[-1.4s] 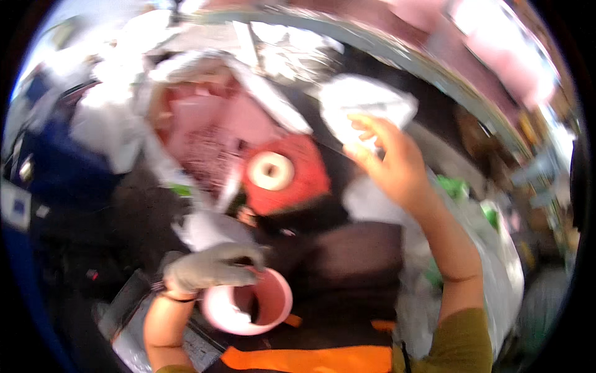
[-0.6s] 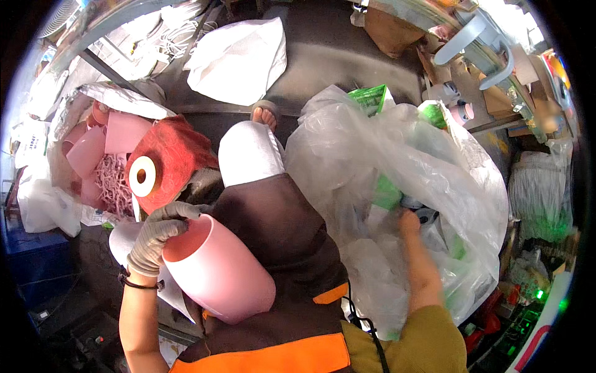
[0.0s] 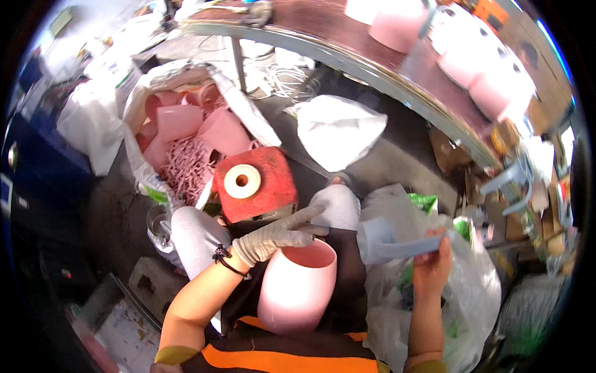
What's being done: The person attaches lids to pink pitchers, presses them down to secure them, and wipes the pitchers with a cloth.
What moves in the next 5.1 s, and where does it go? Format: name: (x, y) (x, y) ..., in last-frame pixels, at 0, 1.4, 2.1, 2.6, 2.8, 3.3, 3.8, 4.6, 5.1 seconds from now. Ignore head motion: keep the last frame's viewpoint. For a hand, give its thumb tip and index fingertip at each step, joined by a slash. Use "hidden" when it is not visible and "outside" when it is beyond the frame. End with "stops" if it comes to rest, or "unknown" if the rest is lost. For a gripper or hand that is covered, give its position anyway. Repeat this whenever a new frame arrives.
pink pitcher body: (298, 284) (291, 286) (284, 288) (284, 293) (286, 292) (287, 292) (286, 297) (290, 282) (294, 279)
grey pitcher lid with handle: (384, 242) (305, 217) (293, 236) (288, 242) (289, 241) (290, 242) (291, 244) (292, 240) (298, 234)
left hand: (309, 238)/(323, 210) (277, 245)/(287, 239) (258, 230)/(289, 228) (279, 248)/(291, 229) (282, 250)/(290, 231) (282, 240)/(298, 229) (285, 245)/(300, 232) (277, 237)/(295, 234) (265, 189)/(250, 162)
right hand: (449, 238)/(437, 229) (338, 213)/(342, 226) (321, 227)/(315, 220) (318, 238)/(314, 225) (319, 239)/(315, 227) (319, 242)/(316, 227) (320, 273)/(314, 225) (310, 265)/(303, 225) (318, 260)/(315, 220)

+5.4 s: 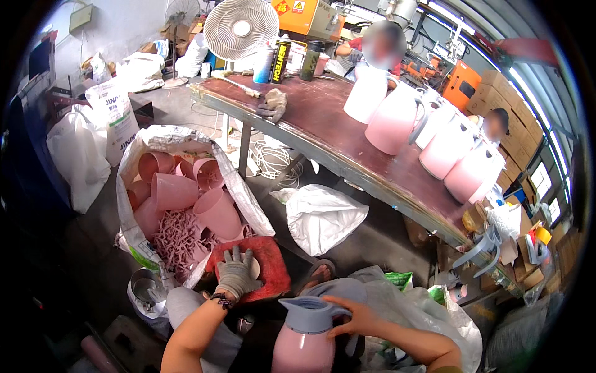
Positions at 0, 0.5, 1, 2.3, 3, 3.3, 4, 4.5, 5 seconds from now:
pink pitcher body: (304, 351) (252, 256) (252, 260) (254, 261) (410, 158) (405, 135) (403, 138) stops
grey pitcher lid with handle: (309, 313) (281, 223) (255, 229) (260, 234) (436, 119) (425, 109) hidden hidden (429, 138)
pink pitcher body: (98, 354) (98, 354) (98, 354) (98, 354) (98, 354) (98, 354) (98, 354) (97, 343) (82, 333)
cream ring-shaped pressing block: (248, 269) (198, 236) (187, 221) (253, 199) (236, 265) (241, 264) (236, 266) stops
left hand: (262, 283)/(249, 251) (216, 239)/(191, 226) (201, 221)/(183, 198) (272, 214)/(255, 187) (253, 273)/(238, 249) (256, 274)/(242, 249) outside (100, 362)/(104, 357) (105, 338)/(114, 340)
right hand: (329, 335)/(326, 297) (290, 257)/(308, 216) (276, 264)/(292, 224) (294, 256)/(298, 233) (442, 143)/(451, 129) (410, 134)/(429, 119) (355, 251)/(356, 238) (308, 280)/(308, 262) (253, 307)/(248, 288)

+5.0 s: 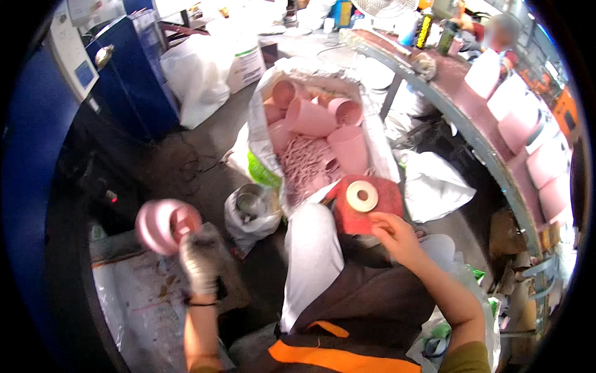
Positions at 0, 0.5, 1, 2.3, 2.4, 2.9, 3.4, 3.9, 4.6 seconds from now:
pink pitcher body: (166, 227) (387, 203) (398, 229) (411, 306) (413, 304) (414, 303) (398, 292) (397, 296) (407, 293)
grey pitcher lid with handle: hidden hidden hidden (434, 345) (434, 339) (421, 262) (429, 249) (403, 257) (399, 266)
pink plastic sprue: (184, 228) (380, 223) (385, 232) hidden hidden hidden hidden hidden hidden
left hand: (189, 238)/(199, 242) (387, 247)/(386, 262) (374, 214)/(378, 202) (400, 271)/(404, 272) (403, 269)/(407, 271) (413, 233)/(417, 242) (392, 241)/(407, 249) (381, 232)/(398, 250) (396, 268)/(398, 261)
right hand: (374, 232)/(374, 213) (393, 223)/(398, 200) (401, 241)/(407, 223) (431, 344)/(442, 341) (431, 340)/(443, 335) (433, 241)/(423, 241) (445, 262)/(443, 253) (427, 258)/(417, 257) (419, 267)/(414, 262)

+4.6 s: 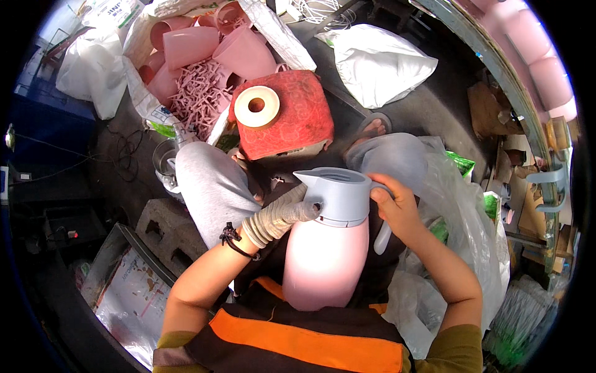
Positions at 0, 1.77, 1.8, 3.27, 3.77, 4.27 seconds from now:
pink pitcher body: (326, 261) (313, 158) (302, 136) outside outside outside
grey pitcher lid with handle: (337, 195) (393, 92) (387, 73) outside hidden hidden
cream ring-shaped pressing block: (256, 106) (262, 105) (259, 104) (244, 57) (262, 106) (262, 106)
left hand: (318, 209)/(338, 184) (281, 116)/(261, 89) (276, 111)/(254, 87) (266, 59)/(244, 50) (207, 123)/(197, 109) (144, 279)/(142, 281)
right hand: (370, 191)/(363, 180) (409, 151)/(427, 115) (399, 134)/(420, 99) (493, 68)/(501, 39) unknown

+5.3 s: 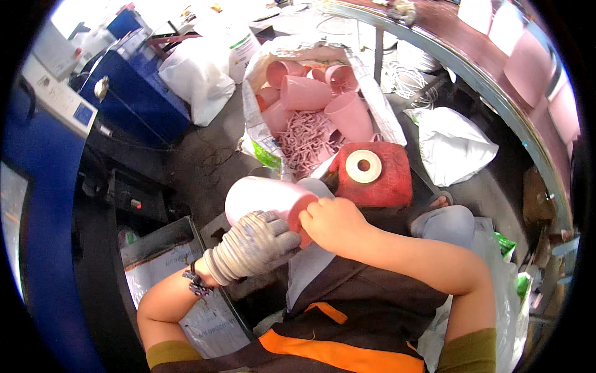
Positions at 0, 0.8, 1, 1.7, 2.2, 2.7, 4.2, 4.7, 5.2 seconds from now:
pink pitcher body: (268, 205) (295, 289) (283, 224) (420, 285) (441, 287) (428, 288) (380, 276) stops
grey pitcher lid with handle: hidden hidden hidden hidden hidden hidden (437, 211) (405, 229) (405, 237)
pink plastic sprue: hidden (335, 272) (418, 190) hidden hidden hidden hidden hidden hidden
left hand: (284, 253)/(290, 240) (247, 228)/(239, 239) (226, 177)/(224, 191) (381, 246)/(389, 239) (406, 245)/(408, 238) (397, 245)/(401, 238) (386, 214)/(406, 233) (369, 199)/(398, 214) (374, 206)/(404, 218)
right hand: (313, 230)/(313, 225) (360, 274)/(365, 271) (437, 202)/(425, 222) (463, 300)/(457, 308) (445, 348)/(449, 347) (425, 358)/(439, 356) (450, 225)/(449, 214) (433, 229)/(426, 227) (431, 239)/(427, 235)

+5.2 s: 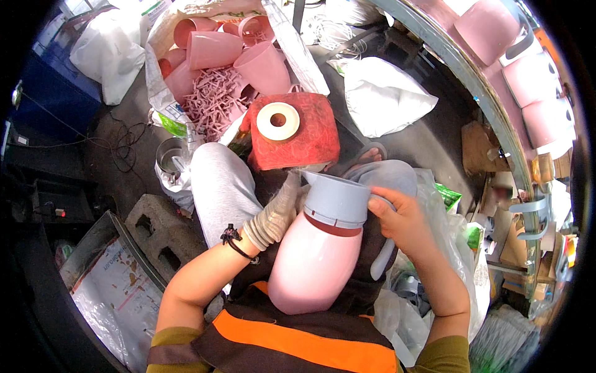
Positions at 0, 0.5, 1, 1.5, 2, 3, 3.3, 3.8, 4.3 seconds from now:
pink pitcher body: (315, 262) (312, 269) (312, 273) (320, 265) (301, 129) (297, 130) (293, 134) (306, 152) (300, 142)
grey pitcher lid with handle: (337, 200) (331, 208) (331, 216) (350, 209) (314, 91) (314, 93) (319, 106) (342, 124) (329, 113)
cream ring-shaped pressing block: (277, 121) (277, 121) (277, 121) (275, 119) (202, 69) outside (307, 58) (311, 61) (316, 64)
left hand: (293, 169)/(334, 178) (321, 218)/(334, 196) (325, 232)/(334, 201) (301, 140)/(294, 106) (222, 75)/(199, 49) outside (341, 74)/(328, 36) (355, 98)/(345, 51) (342, 78)/(322, 40)
right hand: (371, 202)/(365, 195) (361, 211)/(358, 201) (354, 232)/(356, 214) (367, 247)/(381, 212) (318, 130)/(348, 105) (321, 131)/(348, 103) (323, 128)/(347, 104) (330, 132)/(346, 103) (326, 128)/(345, 106)

